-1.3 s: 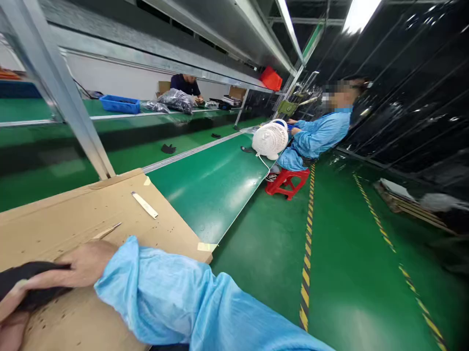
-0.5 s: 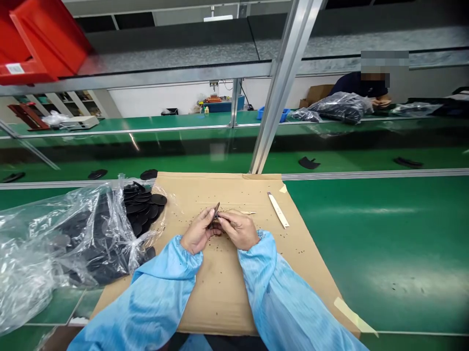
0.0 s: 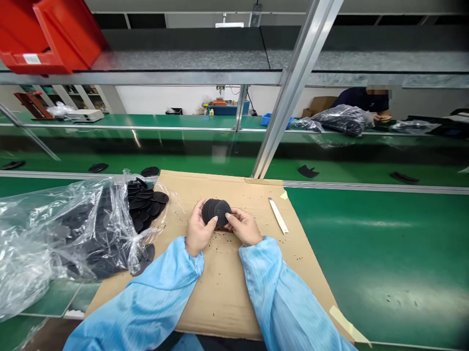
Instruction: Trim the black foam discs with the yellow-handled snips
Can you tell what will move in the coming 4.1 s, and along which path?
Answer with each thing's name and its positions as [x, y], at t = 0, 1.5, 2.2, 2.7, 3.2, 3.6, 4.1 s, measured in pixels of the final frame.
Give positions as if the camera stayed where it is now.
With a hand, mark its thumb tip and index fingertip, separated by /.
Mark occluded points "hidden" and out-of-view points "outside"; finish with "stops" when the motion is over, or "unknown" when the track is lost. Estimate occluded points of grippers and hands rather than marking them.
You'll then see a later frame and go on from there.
stack of black foam discs: [216, 213] [220, 170] stops
curved black foam piece: [308, 172] [308, 172] [300, 175] [292, 178] [209, 215] stops
yellow-handled snips: [242, 220] [242, 220] [242, 220] [242, 220] [231, 220] [234, 214] [229, 219]
left hand: [217, 215]/[205, 199] [220, 216]/[211, 210] [219, 219]/[211, 213] [216, 212]/[211, 209] [213, 210]/[207, 207] [213, 209]/[206, 206] [211, 210]/[208, 203]
right hand: [225, 213]/[223, 212] [294, 191]/[293, 190] unknown

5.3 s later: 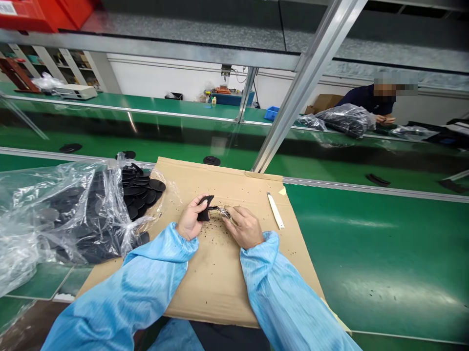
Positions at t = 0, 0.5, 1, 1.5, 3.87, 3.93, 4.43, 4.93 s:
curved black foam piece: [204, 208] [205, 207] [214, 202] [206, 211] [207, 203] [208, 203] [208, 200] [197, 198]
yellow-handled snips: [226, 214] [231, 211] [230, 212] [223, 218] [245, 212] stops
black foam disc: [141, 239] [141, 239] [141, 239] [141, 239] [115, 259] [113, 259] [155, 232] [198, 204]
left hand: [210, 202]/[208, 194] [211, 201]/[202, 196] [213, 200]/[209, 196] [210, 199]/[210, 201] [191, 202]/[190, 198] [201, 203]/[198, 197] [217, 204]/[206, 198] [208, 199]/[206, 197]
right hand: [225, 217]/[223, 208] [229, 213]/[226, 205] [227, 215]/[225, 207] [220, 222]/[218, 212] [133, 250]/[134, 239] [131, 250]/[134, 238] [136, 236]/[135, 236] [206, 205]/[205, 203]

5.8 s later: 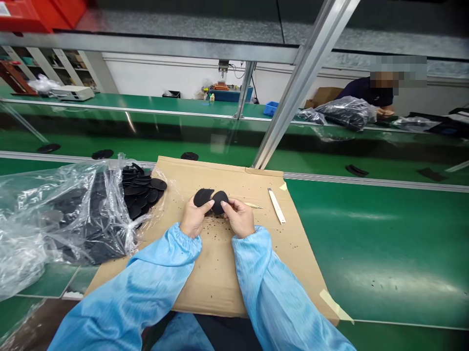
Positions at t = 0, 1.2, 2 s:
curved black foam piece: [203, 197] [210, 204] [215, 203]
right hand: [221, 202]/[220, 201] [217, 207]/[219, 216] [219, 208]/[211, 203]

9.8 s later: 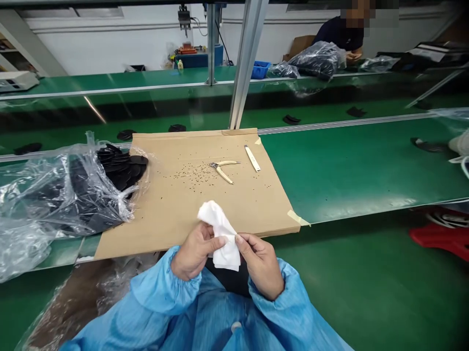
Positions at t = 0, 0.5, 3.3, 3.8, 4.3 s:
white tissue: [221, 235] [221, 239] hidden [198, 214] [206, 227]
right hand: [236, 236]/[228, 240] [239, 232]/[236, 225] unknown

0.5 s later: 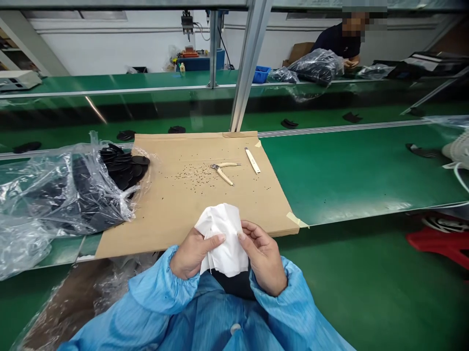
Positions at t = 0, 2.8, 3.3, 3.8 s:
white tissue: [223, 239] hidden [199, 214] [208, 227]

